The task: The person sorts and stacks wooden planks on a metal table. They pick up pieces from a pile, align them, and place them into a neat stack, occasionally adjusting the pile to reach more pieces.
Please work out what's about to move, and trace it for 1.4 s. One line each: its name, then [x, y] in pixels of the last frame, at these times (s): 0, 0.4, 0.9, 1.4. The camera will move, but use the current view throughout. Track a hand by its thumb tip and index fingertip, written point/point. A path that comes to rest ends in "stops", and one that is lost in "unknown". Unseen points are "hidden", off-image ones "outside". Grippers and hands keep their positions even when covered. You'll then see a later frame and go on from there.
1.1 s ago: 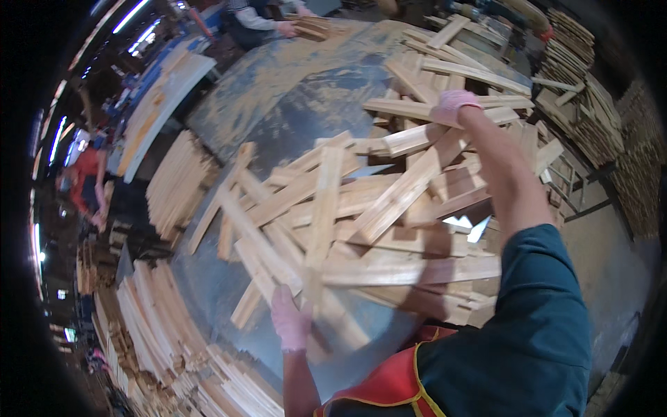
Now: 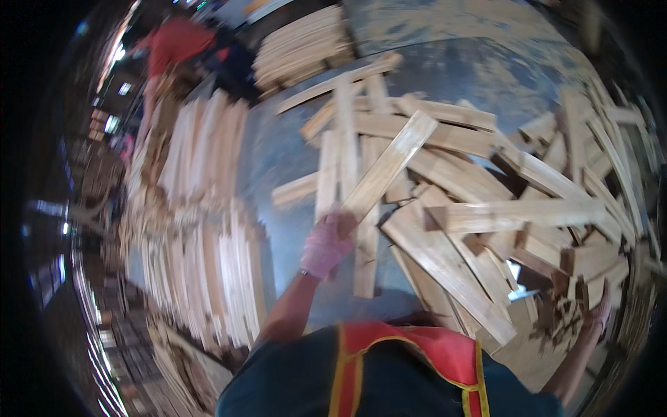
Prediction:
pale wooden plank: [384, 175] [276, 225] [266, 264] [266, 264]
wide pale wooden plank: hidden hidden [375, 236] [277, 249]
left hand: [345, 240]/[330, 208] [297, 276]/[282, 262] [290, 286]/[275, 266] [288, 295]/[268, 276]
right hand: [610, 275]/[601, 271] [614, 263]/[606, 256] [368, 290]/[393, 261] [332, 269]/[327, 249]

